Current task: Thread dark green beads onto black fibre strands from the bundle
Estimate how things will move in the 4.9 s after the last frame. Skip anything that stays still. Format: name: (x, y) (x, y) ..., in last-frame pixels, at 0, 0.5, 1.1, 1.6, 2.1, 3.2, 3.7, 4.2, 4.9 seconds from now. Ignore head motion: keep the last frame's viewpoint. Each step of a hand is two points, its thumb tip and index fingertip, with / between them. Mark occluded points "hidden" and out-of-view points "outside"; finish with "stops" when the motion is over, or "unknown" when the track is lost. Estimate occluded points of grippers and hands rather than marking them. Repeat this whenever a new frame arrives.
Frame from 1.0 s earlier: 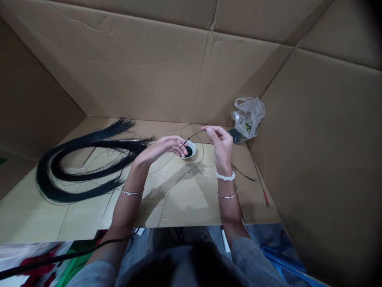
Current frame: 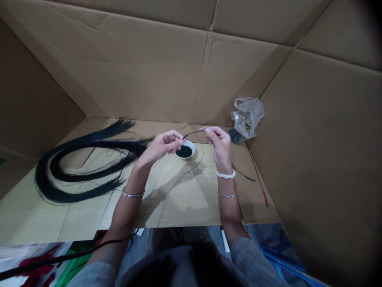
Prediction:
left hand: (185, 143)/(184, 141) (184, 136)/(193, 144) (184, 137)/(188, 141) (186, 140)/(189, 143) (186, 140)/(189, 143) (184, 138)/(185, 140) (182, 139)/(182, 138) (181, 136)/(178, 141) (183, 138)/(177, 143)
right hand: (206, 129)/(203, 130) (199, 131)/(197, 134) (190, 134)/(187, 136) (182, 152)/(179, 148) (181, 145)/(182, 147) (195, 133)/(193, 133) (192, 136)/(192, 135) (190, 137)/(190, 135) (191, 138)/(193, 132)

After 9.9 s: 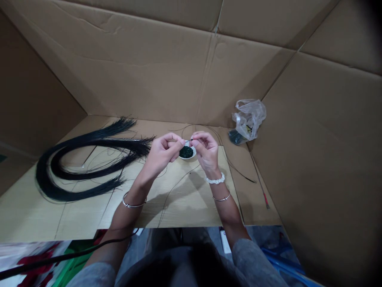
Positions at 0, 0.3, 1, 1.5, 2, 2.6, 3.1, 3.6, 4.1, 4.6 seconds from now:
left hand: (187, 142)/(183, 147) (187, 143)/(183, 147) (188, 143)/(184, 147) (187, 144)/(184, 149) (185, 148)/(182, 149) (185, 149)/(182, 150) (182, 151)/(182, 151) (188, 150)/(184, 153) stops

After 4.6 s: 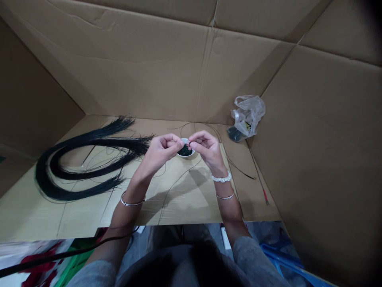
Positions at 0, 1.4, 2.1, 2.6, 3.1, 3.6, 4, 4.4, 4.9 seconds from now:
black fibre strand with green beads: (185, 143) (183, 141) (186, 140) (186, 141) (189, 136) stops
left hand: (184, 146)/(182, 148) (187, 142)/(183, 146) (188, 141)/(183, 146) (189, 139)/(186, 144) (186, 139)/(183, 142) (185, 139)/(188, 144) (183, 143)/(182, 146) (185, 141)/(185, 142) (184, 139)/(180, 147)
right hand: (189, 144)/(190, 140) (183, 145)/(185, 138) (188, 139)/(188, 146) (187, 139)/(187, 147) (201, 129)/(199, 138) (207, 126)/(205, 134) (210, 126)/(208, 133) stops

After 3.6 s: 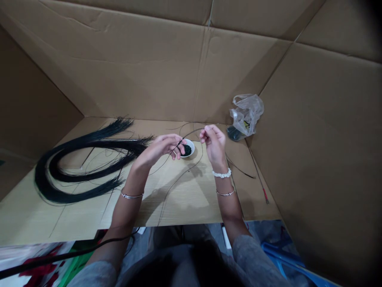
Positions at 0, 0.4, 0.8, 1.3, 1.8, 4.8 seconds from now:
black fibre strand with green beads: (186, 136) (185, 135) (186, 135) (186, 136) (187, 136) (175, 129)
left hand: (183, 140)/(186, 145) (181, 143)/(180, 146) (182, 142)/(183, 142) (182, 139)/(178, 148) (184, 139)/(179, 148) (168, 131)/(169, 135)

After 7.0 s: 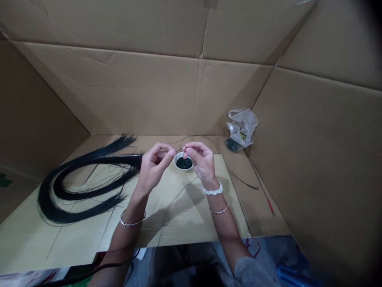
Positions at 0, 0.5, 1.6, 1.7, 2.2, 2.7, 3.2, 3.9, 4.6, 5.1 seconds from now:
left hand: (175, 152)/(173, 155) (176, 152)/(173, 158) (177, 157)/(174, 163) (176, 157)/(174, 163) (176, 156)/(174, 162) (177, 156)/(174, 163) (178, 157)/(177, 163) (178, 157)/(177, 162) stops
right hand: (185, 149)/(186, 147) (185, 152)/(186, 149) (186, 158)/(192, 144) (186, 159)/(193, 144) (185, 159)/(193, 143) (185, 159)/(192, 143) (184, 159)/(190, 145) (184, 159)/(191, 146) (184, 158)/(184, 153) (182, 159)/(182, 154)

